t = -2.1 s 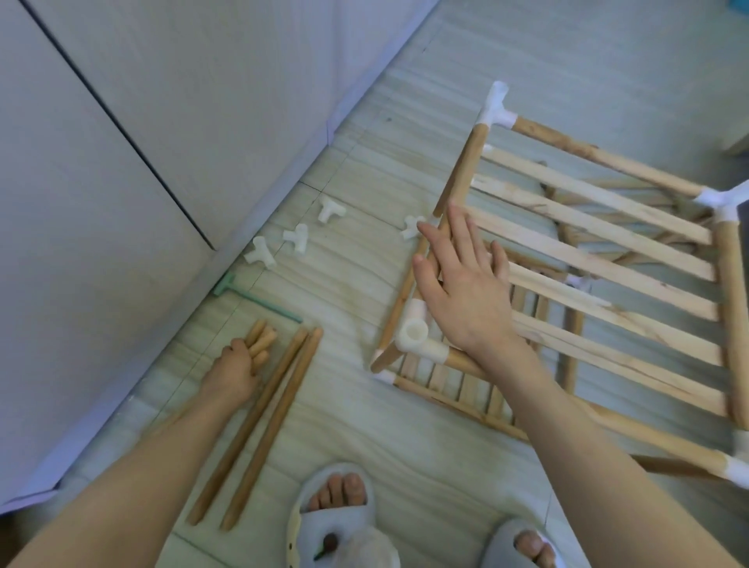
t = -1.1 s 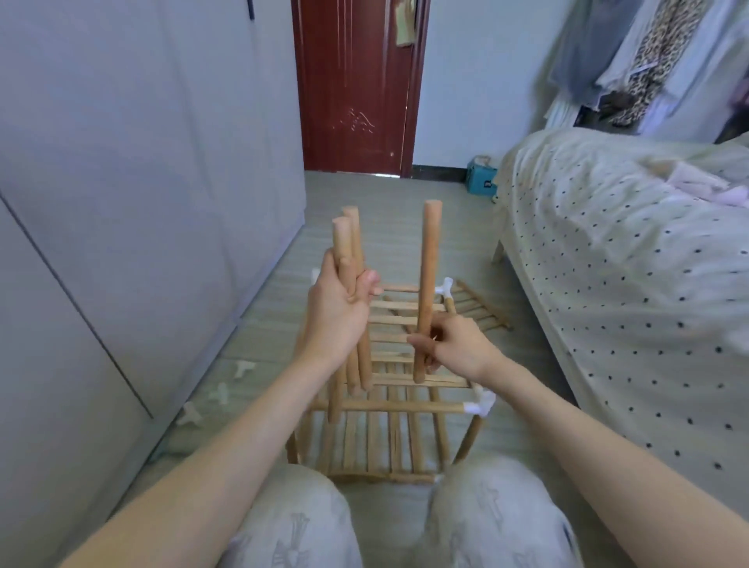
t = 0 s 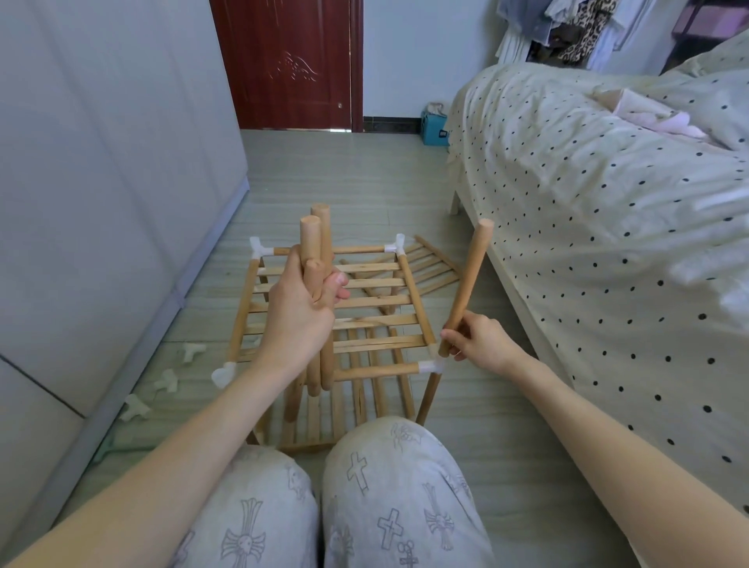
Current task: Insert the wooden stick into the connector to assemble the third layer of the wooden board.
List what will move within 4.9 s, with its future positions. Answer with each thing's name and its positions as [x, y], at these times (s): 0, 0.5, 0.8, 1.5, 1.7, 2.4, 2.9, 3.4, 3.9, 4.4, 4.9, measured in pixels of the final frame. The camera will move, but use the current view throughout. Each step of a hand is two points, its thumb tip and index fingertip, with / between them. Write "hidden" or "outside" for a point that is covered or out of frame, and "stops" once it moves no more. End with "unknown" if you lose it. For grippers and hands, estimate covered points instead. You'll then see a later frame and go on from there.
wooden rack frame: [345, 334] [345, 334] [345, 334] [345, 334] [345, 334] [353, 324] [366, 323] [357, 326] stops
wooden stick: [466, 289] [469, 290] [390, 178] stops
wooden stick: hidden hidden [300, 290] [145, 298] [112, 319] [348, 334] [500, 293] [496, 269] [468, 281] stops
wooden stick: hidden hidden hidden hidden hidden hidden hidden hidden [228, 259] [263, 277] [243, 298]
wooden stick: [312, 314] [309, 322] [292, 325] [68, 415] [90, 411] [164, 410] [227, 381] [257, 370] [231, 332] [113, 402] [114, 411]
left hand: [338, 269]/[333, 252] [340, 270]/[335, 256] [321, 261]/[326, 247] [68, 344]/[65, 335] [90, 342]/[83, 335] [195, 354]/[205, 341] [302, 359]/[318, 343] [293, 332]/[301, 314] [245, 222]/[249, 196] [98, 297]/[105, 291] [98, 315]/[104, 312]
right hand: [441, 329]/[444, 333] [439, 339]/[452, 347] [345, 346]/[342, 316] [204, 327]/[215, 327] [187, 351]/[204, 345] [365, 372]/[349, 371] [467, 331]/[464, 337] [457, 332]/[467, 342] [252, 351]/[252, 347] [244, 343]/[245, 337] [243, 362]/[246, 358]

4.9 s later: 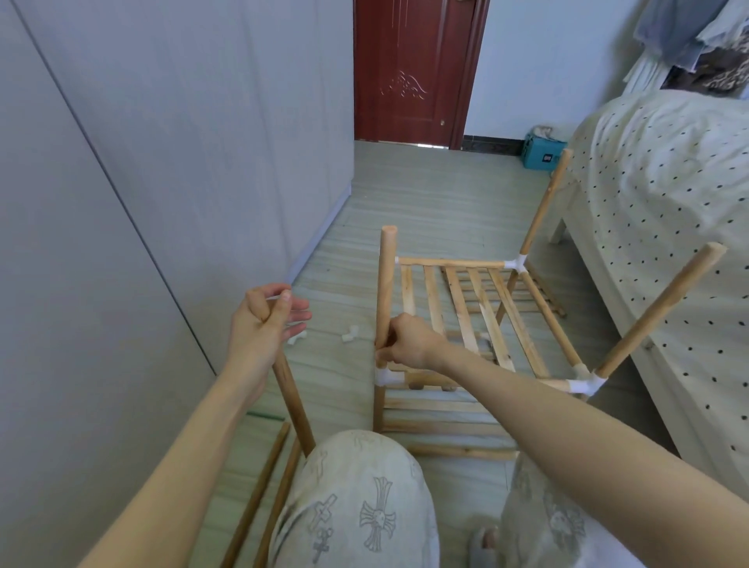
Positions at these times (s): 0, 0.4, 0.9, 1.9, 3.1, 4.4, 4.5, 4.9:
wooden rack frame: [470, 340] [470, 340] [499, 345] [480, 341] [473, 340] stops
wooden stick: [385, 296] [392, 318] [565, 347] [694, 332] [675, 332] stops
wooden stick: [284, 375] [287, 390] [322, 408] [390, 406] [371, 314] [405, 307] [405, 307] [406, 301]
left hand: [284, 291]/[287, 289] [298, 303]/[302, 298] [358, 370]/[386, 350] [436, 403]/[469, 367] [370, 243]/[381, 254] [424, 255]/[428, 272] [420, 254]/[414, 279] [424, 249]/[414, 289]
right hand: [375, 354]/[378, 352] [382, 377]/[378, 372] [533, 415]/[515, 406] [622, 378]/[614, 386] [481, 404]/[477, 369] [473, 414]/[475, 370] [473, 412]/[475, 369] [472, 410]/[477, 381]

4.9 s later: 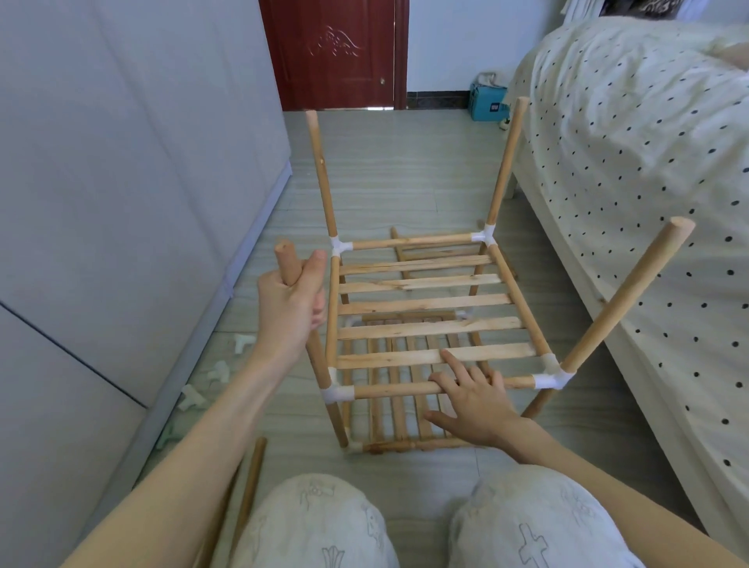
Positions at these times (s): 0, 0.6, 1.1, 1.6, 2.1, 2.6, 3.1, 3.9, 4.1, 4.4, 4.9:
wooden stick: [307, 319] [302, 318] [303, 322] [303, 322] [303, 322] [303, 322] [303, 322] [303, 322] [303, 322] [305, 333] [302, 334]
white plastic connector: [191, 398] [191, 398] [191, 398] [191, 398] [211, 410] [170, 374] [176, 194] [284, 210] [279, 221] [286, 234] [290, 241]
left hand: [325, 248]/[313, 303] [333, 262]/[309, 304] [262, 322]/[264, 319] [181, 443]/[176, 418] [201, 410]/[199, 404] [166, 380]/[151, 370] [128, 193]/[109, 163] [273, 227]/[275, 183] [278, 250]/[261, 194] [304, 280]/[289, 239] [310, 269]/[297, 269]
right hand: [423, 408]/[428, 372] [429, 421]/[425, 373] [287, 422]/[295, 414] [252, 425]/[258, 406] [278, 441]/[274, 415] [205, 380]/[203, 388] [209, 200]/[185, 176] [297, 201]/[285, 180] [290, 212]/[275, 194] [303, 231]/[272, 214] [301, 240]/[275, 223]

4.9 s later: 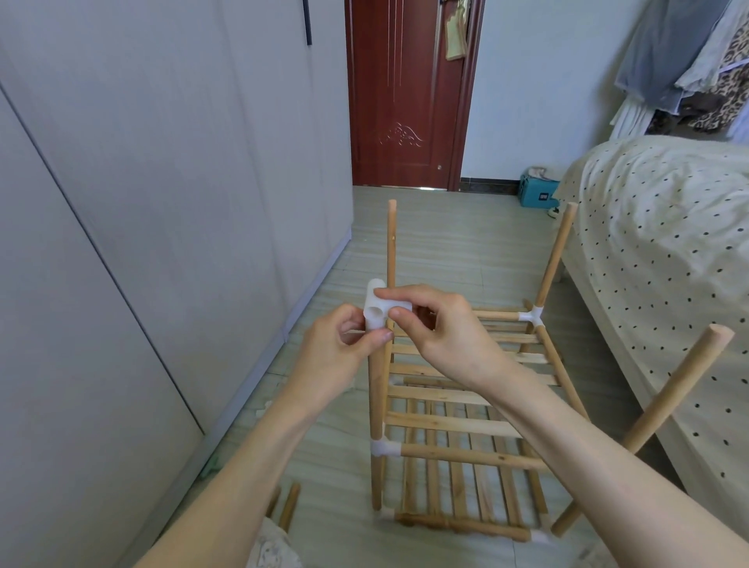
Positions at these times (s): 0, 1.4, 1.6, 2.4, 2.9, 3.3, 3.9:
wooden rack frame: [470, 398] [462, 390] [476, 397] [400, 342] [388, 347] stops
wooden stick: [676, 390] [563, 403] [371, 334] stops
wooden stick: [377, 382] [320, 260] stops
white plastic connector: [379, 305] [317, 205] stops
left hand: [391, 329]/[381, 328] [474, 446]/[473, 403] [521, 499]/[498, 445] [405, 409]/[384, 390] [480, 425]/[477, 405] [515, 434]/[513, 409] [516, 446]/[510, 409]
right hand: [390, 306]/[372, 290] [579, 307]/[574, 295] [592, 308]/[569, 314] [507, 346]/[492, 343] [544, 384]/[542, 376] [540, 379]/[541, 365] [551, 366]/[550, 353]

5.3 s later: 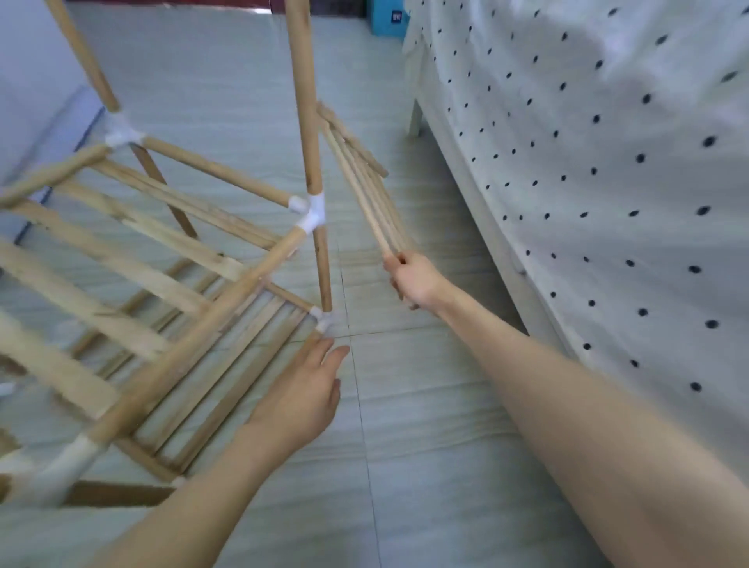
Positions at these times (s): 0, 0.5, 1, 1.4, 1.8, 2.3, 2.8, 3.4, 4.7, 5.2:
wooden rack frame: [158, 293] [158, 293] [183, 305] [63, 387] hidden hidden hidden hidden hidden hidden
slatted wooden panel: [369, 199] hidden hidden hidden hidden hidden hidden hidden hidden outside
left hand: [338, 371]/[348, 336] [160, 453]/[144, 358] [52, 537]/[118, 434] outside unknown
right hand: [385, 252]/[386, 271] [398, 245]/[385, 300] [218, 195]/[288, 304] unknown

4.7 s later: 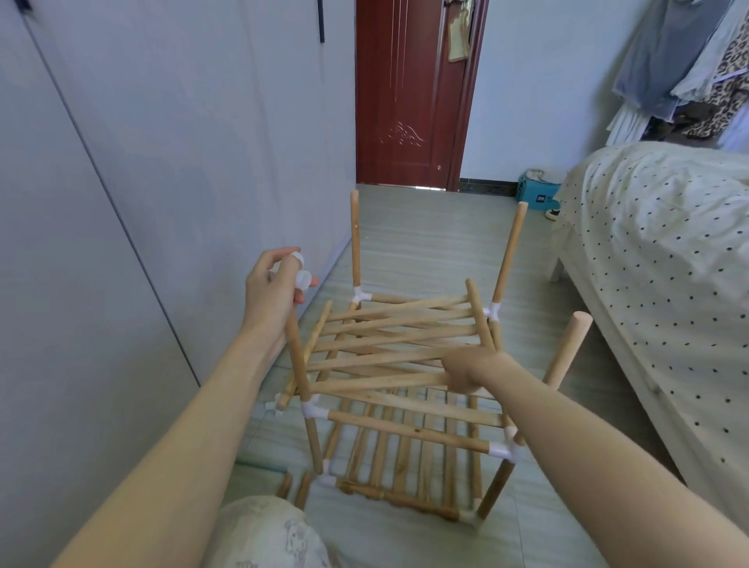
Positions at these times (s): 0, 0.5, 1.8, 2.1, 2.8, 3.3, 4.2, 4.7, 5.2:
white plastic connector: [297, 273] [297, 272] [294, 278] [296, 280] [296, 292] [299, 291] [304, 286] stops
slatted wooden panel: [396, 345] [398, 357] [442, 292] [451, 279] [449, 233] [441, 239] [445, 235] [448, 235] [441, 236]
left hand: [292, 257]/[301, 251] [299, 256]/[305, 250] [290, 260]/[313, 263] [287, 261]/[310, 263] [293, 247]/[303, 244] [262, 248]/[295, 247] [266, 248]/[304, 244] [274, 238]/[311, 241] [260, 241]/[303, 242]
right hand: [454, 379]/[456, 381] [355, 400]/[363, 366] [353, 277]/[375, 280] [358, 281]/[383, 279] [360, 262]/[393, 269] [357, 266]/[386, 272] [360, 261]/[392, 269] [364, 262]/[393, 270] [346, 253]/[379, 268]

